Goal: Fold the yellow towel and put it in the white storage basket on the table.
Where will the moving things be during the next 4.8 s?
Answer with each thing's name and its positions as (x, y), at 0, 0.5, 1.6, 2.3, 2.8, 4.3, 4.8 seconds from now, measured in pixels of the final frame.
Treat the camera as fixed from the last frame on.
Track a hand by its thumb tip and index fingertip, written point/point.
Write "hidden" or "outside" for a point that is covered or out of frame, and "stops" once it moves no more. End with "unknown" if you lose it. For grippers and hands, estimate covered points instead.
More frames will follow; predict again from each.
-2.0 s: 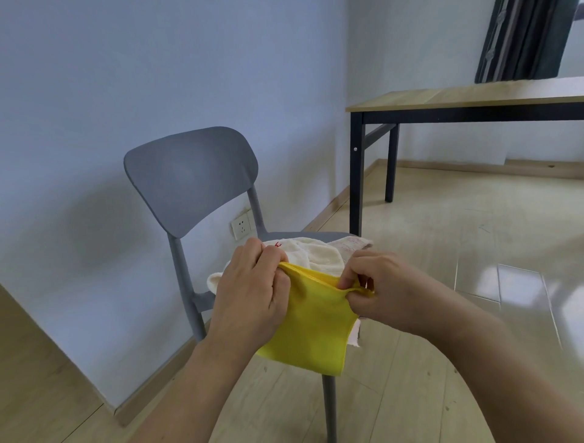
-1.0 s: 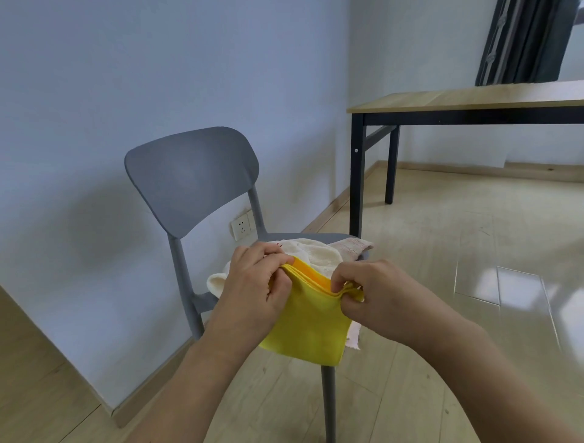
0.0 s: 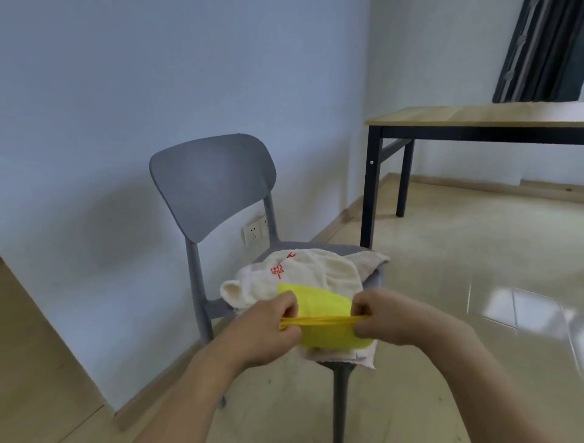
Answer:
yellow towel: (324, 317) (319, 313) (330, 308) (335, 261) (369, 67) outside outside
left hand: (295, 328)/(290, 323) (289, 282)/(288, 283) (293, 264)/(295, 271) (305, 227)/(307, 238) (343, 23)/(340, 48) outside outside
right hand: (355, 329)/(357, 328) (354, 290)/(344, 292) (348, 252)/(345, 275) (351, 227)/(356, 245) (395, 18)/(399, 42) outside outside

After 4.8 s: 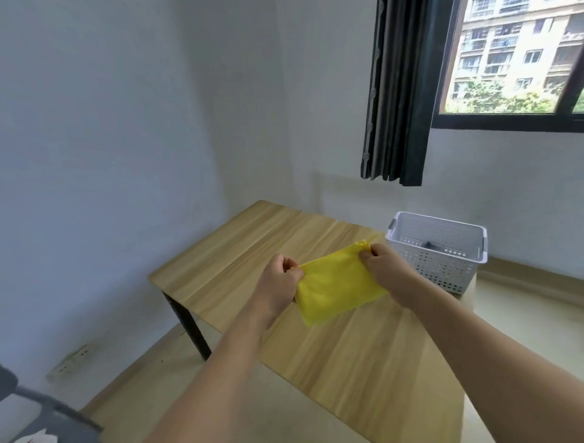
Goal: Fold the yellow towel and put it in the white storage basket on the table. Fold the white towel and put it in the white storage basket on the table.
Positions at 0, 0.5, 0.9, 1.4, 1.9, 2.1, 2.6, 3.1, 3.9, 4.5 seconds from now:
yellow towel: (339, 283) (450, 233) (443, 207) (413, 244) (405, 256) (410, 247) (409, 251) (409, 251) (409, 251) hidden
left hand: (300, 271)/(300, 270) (432, 239)/(446, 239) (431, 207)/(436, 207) (407, 244)/(405, 247) (404, 258)/(399, 261) (408, 249)/(405, 253) (402, 217)/(397, 214) (368, 228)/(355, 216) (156, 312)/(156, 290) outside
right hand: (362, 249)/(357, 257) (458, 204)/(457, 208) (452, 185)/(452, 188) (420, 225)/(415, 227) (413, 239)/(407, 241) (420, 233)/(415, 235) (434, 211)/(426, 205) (412, 225)/(406, 216) (217, 308)/(225, 277) outside

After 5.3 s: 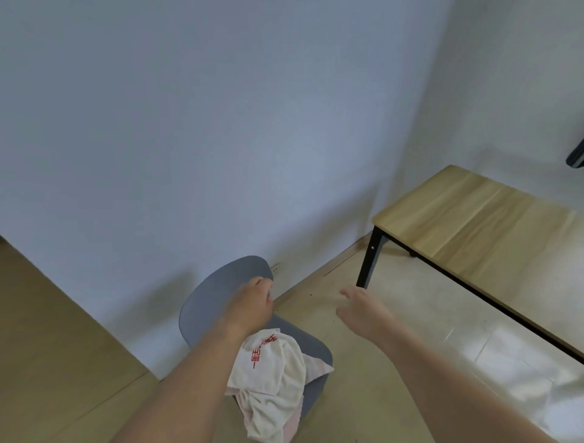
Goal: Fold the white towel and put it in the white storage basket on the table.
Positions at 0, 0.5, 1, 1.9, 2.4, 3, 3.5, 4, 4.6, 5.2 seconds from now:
white towel with red print: (268, 379) (268, 379) (269, 372) (265, 374) (248, 398) outside outside outside (223, 383) outside
left hand: (267, 291)/(271, 280) (244, 320)/(247, 321) (256, 343)/(250, 344) (261, 341)/(259, 341) (238, 340)/(249, 341) (127, 382)/(95, 409) outside outside (172, 247)/(177, 245) (170, 412)/(170, 412)
right hand: (340, 306)/(340, 285) (287, 318)/(287, 308) (272, 336)/(271, 339) (296, 321)/(292, 330) (303, 346)/(297, 339) outside/(200, 421) unknown

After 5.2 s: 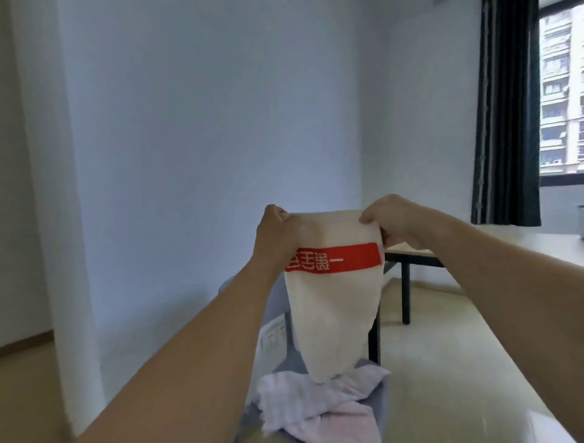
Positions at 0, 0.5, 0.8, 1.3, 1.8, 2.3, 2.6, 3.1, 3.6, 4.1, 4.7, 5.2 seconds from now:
white towel with red print: (335, 292) outside (339, 414) (341, 420) (342, 416) (345, 422) (346, 401) (341, 365) (343, 370) (325, 317) (333, 422) (334, 417)
left hand: (288, 218)/(288, 218) (317, 417)/(317, 426) (313, 340)/(317, 345) (325, 365)/(326, 368) (320, 361)/(330, 360) (334, 372)/(332, 377) (331, 352)/(329, 359) (317, 286)/(300, 296) (305, 293)/(306, 289) (290, 286)/(295, 284) (306, 411)/(311, 409) (309, 382)/(312, 383)
right hand: (363, 222)/(362, 225) (377, 431)/(377, 423) (360, 349)/(361, 353) (356, 371)/(357, 369) (358, 370)/(354, 360) (369, 376)/(370, 373) (364, 358)/(363, 357) (357, 294)/(370, 303) (359, 289)/(365, 295) (354, 284)/(354, 282) (359, 417)/(359, 412) (352, 391)/(352, 390)

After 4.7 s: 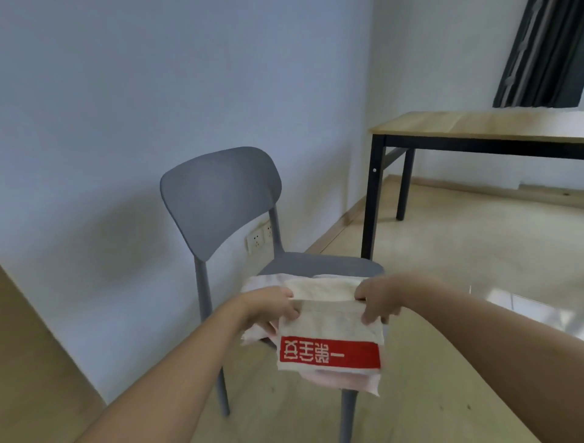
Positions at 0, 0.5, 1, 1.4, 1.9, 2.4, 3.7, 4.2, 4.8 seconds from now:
white towel with red print: (329, 327) (328, 314) (328, 256) (335, 339) (334, 332) (334, 320) (358, 307) (374, 279) (439, 156)
left hand: (295, 317)/(302, 312) (300, 281)/(303, 281) (299, 231)/(303, 232) (292, 359)/(299, 354) (302, 301)/(293, 313) (293, 296)/(293, 307) (331, 270)/(327, 279) (339, 239)/(337, 254) (406, 126)/(404, 142)
right hand: (363, 321)/(361, 315) (350, 288)/(350, 286) (349, 244)/(351, 236) (368, 368)/(372, 355) (359, 332)/(367, 323) (355, 304)/(367, 301) (385, 271)/(381, 287) (402, 249)/(398, 269) (472, 139)/(465, 145)

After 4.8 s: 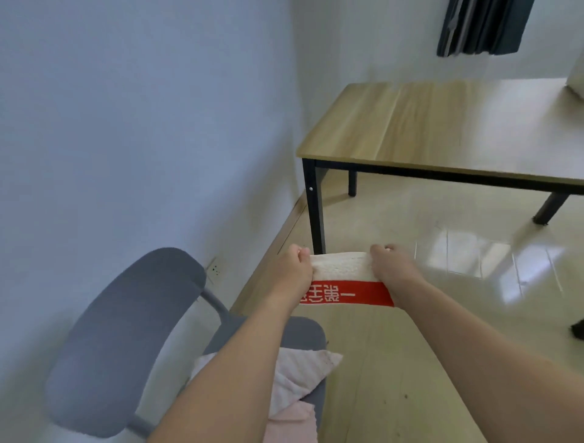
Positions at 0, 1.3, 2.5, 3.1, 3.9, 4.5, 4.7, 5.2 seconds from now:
white towel with red print: (344, 279) outside outside outside outside outside outside outside
left hand: (307, 246)/(308, 258) outside outside outside outside outside outside outside
right hand: (377, 251)/(371, 259) outside outside outside outside outside outside outside

